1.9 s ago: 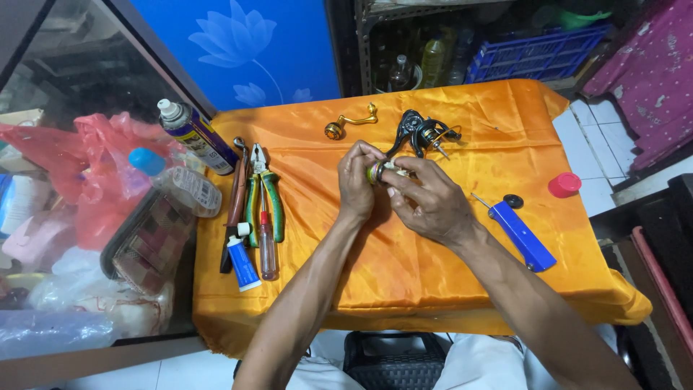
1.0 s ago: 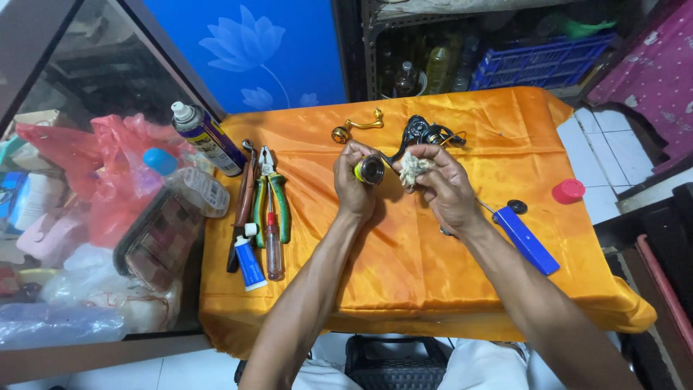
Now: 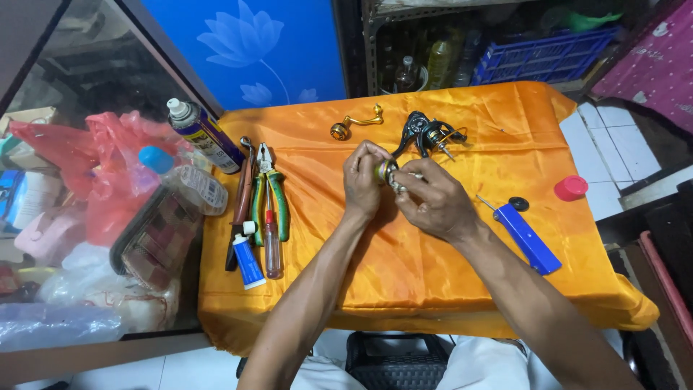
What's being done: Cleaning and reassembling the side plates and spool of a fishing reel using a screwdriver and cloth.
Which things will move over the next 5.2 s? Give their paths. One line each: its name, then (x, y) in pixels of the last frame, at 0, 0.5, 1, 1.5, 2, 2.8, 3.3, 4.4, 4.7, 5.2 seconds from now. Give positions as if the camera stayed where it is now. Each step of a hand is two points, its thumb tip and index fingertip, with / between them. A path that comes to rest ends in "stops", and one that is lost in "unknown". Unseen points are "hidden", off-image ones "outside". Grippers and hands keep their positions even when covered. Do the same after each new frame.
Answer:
reel spool with yellow line: (386, 172) (382, 171) (384, 172) (385, 171) (369, 170) (375, 171) (380, 172) (382, 172) (382, 169) (363, 169)
small crumpled white cloth: (397, 183) (402, 181) (402, 182) (401, 182) (427, 158) (407, 177) (401, 180) (404, 189) (399, 181) (412, 164)
left hand: (377, 154)/(389, 158) (377, 155)/(388, 159) (379, 158)/(391, 160) (380, 159)/(388, 160) (361, 149)/(372, 158) (369, 153)/(379, 158) (371, 155)/(384, 160) (379, 161)/(386, 163) (373, 157)/(384, 157) (354, 149)/(367, 155)
right hand: (401, 187)/(390, 175) (395, 184)/(390, 174) (398, 184)/(390, 176) (400, 183)/(392, 177) (430, 164)/(426, 170) (407, 183)/(406, 177) (397, 189)/(385, 175) (402, 187)/(391, 179) (403, 181)/(393, 178) (417, 164)/(422, 141)

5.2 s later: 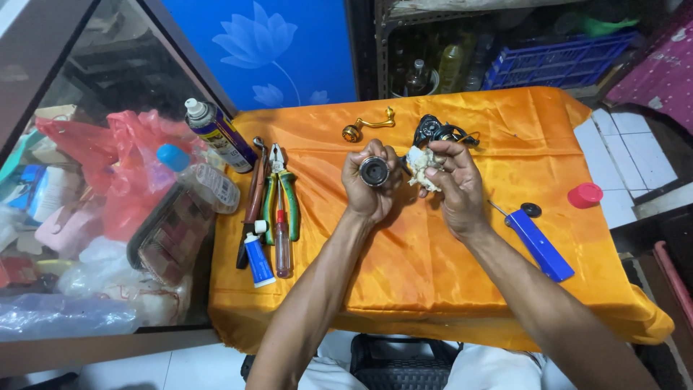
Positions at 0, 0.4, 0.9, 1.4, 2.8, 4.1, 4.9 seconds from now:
reel spool with yellow line: (374, 171) (376, 173) (377, 172) (385, 176) (379, 177) (388, 181) (377, 172)
small crumpled white cloth: (422, 168) (412, 175) (417, 180) (421, 169) (419, 204) (407, 202) (421, 169)
left hand: (365, 151)/(378, 158) (365, 152)/(380, 159) (367, 152)/(382, 159) (376, 156)/(394, 159) (373, 156)/(393, 155) (389, 170)/(390, 163) (368, 153)/(384, 146)
right hand: (428, 168)/(433, 145) (420, 175)/(419, 154) (430, 175)/(414, 163) (428, 168)/(429, 157) (402, 208)/(415, 205) (404, 197)/(396, 189) (423, 176)/(425, 156)

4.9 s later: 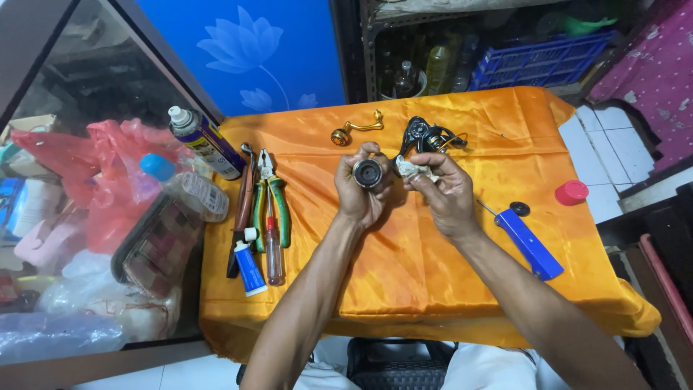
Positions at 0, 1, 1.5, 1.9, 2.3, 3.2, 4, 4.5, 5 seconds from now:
small crumpled white cloth: (410, 169) (398, 192) (402, 191) (419, 175) (424, 170) (399, 189) (411, 172) (403, 175) (393, 191)
left hand: (357, 155)/(373, 148) (370, 168)/(369, 163) (368, 169)/(368, 161) (348, 158)/(362, 146) (345, 161)/(369, 144) (366, 169)/(370, 152) (357, 160)/(365, 143) (349, 161)/(370, 143) (370, 166)/(379, 149)
right hand: (413, 176)/(414, 157) (395, 197)/(384, 188) (398, 199)/(383, 190) (421, 185)/(418, 163) (426, 176)/(426, 154) (397, 193)/(380, 186) (414, 177)/(412, 170) (407, 180)/(402, 169) (399, 191)/(386, 184)

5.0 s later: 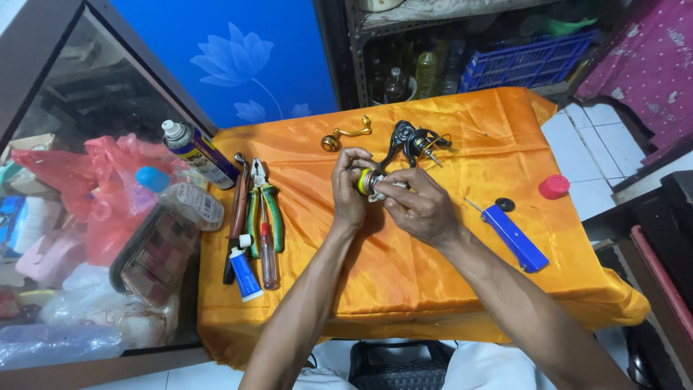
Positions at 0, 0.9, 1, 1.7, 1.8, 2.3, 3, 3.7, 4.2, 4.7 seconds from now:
reel spool with yellow line: (368, 181) (370, 159) (368, 161) (370, 182) (369, 182) (355, 179) (367, 177) (364, 179) (369, 186) (354, 174)
small crumpled white cloth: (381, 193) (389, 188) (394, 184) (387, 190) (387, 194) (398, 183) (391, 184) (386, 194) (383, 200) (392, 178)
left hand: (360, 171)/(368, 154) (363, 162)/(364, 144) (355, 168)/(359, 146) (361, 162)/(370, 155) (360, 161)/(379, 159) (337, 154)/(365, 159) (351, 167)/(364, 159) (338, 153)/(361, 165) (348, 159)/(367, 173) (330, 149)/(357, 156)
right hand: (388, 193)/(374, 186) (400, 186)/(388, 183) (404, 182)/(391, 179) (396, 187)/(380, 165) (396, 189)/(381, 169) (408, 182)/(394, 160) (394, 186)/(389, 174) (374, 199)/(369, 190) (385, 202)/(382, 198) (398, 189)/(397, 174)

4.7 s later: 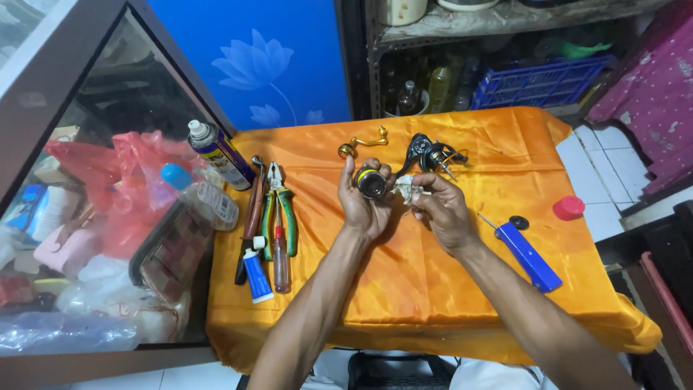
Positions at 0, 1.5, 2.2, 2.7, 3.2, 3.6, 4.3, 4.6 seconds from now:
reel spool with yellow line: (370, 183) (371, 186) (375, 186) (370, 189) (385, 200) (388, 201) (379, 188) (383, 189)
small crumpled white cloth: (407, 190) (397, 206) (404, 188) (412, 189) (419, 186) (415, 188) (406, 200) (395, 197)
left hand: (348, 157)/(374, 165) (364, 167)/(379, 169) (364, 165)/(380, 167) (356, 163)/(374, 168) (378, 173)/(403, 174) (382, 175)/(407, 175) (364, 166)/(386, 167) (367, 171)/(383, 169)
right hand: (412, 200)/(413, 186) (404, 209)/(394, 203) (407, 198)/(412, 188) (413, 192)/(417, 166) (418, 191)/(416, 174) (413, 193)/(414, 175) (403, 206)/(403, 188) (397, 204)/(393, 198)

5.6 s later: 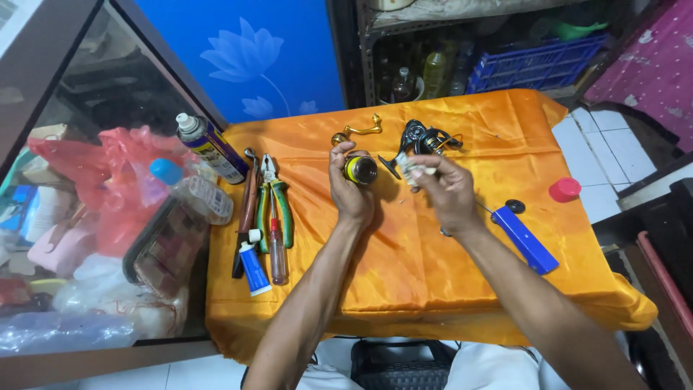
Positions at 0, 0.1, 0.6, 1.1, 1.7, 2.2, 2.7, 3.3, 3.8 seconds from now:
reel spool with yellow line: (361, 170) (364, 172) (380, 178) (368, 175) (368, 175) (374, 174) (380, 174) (369, 173) (371, 178)
small crumpled white cloth: (412, 168) (400, 178) (404, 182) (409, 182) (413, 195) (417, 206) (423, 207) (465, 174) hidden
blue folding screwdriver multi-tool: (525, 239) (525, 239) (525, 239) (525, 239) (525, 239) (525, 239) (525, 239) (525, 239) (514, 227)
left hand: (340, 158)/(349, 145) (343, 159)/(353, 147) (357, 164)/(376, 162) (351, 156)/(365, 161) (356, 156)/(372, 154) (362, 155)/(377, 153) (368, 154)/(384, 152) (358, 154)/(374, 153) (361, 157)/(376, 155)
right hand: (414, 173)/(411, 159) (399, 183)/(395, 168) (399, 188)/(387, 182) (415, 181)/(406, 172) (420, 184)/(404, 186) (394, 201)/(386, 188) (404, 194)/(392, 190) (437, 158)/(438, 143) (495, 239)/(509, 208)

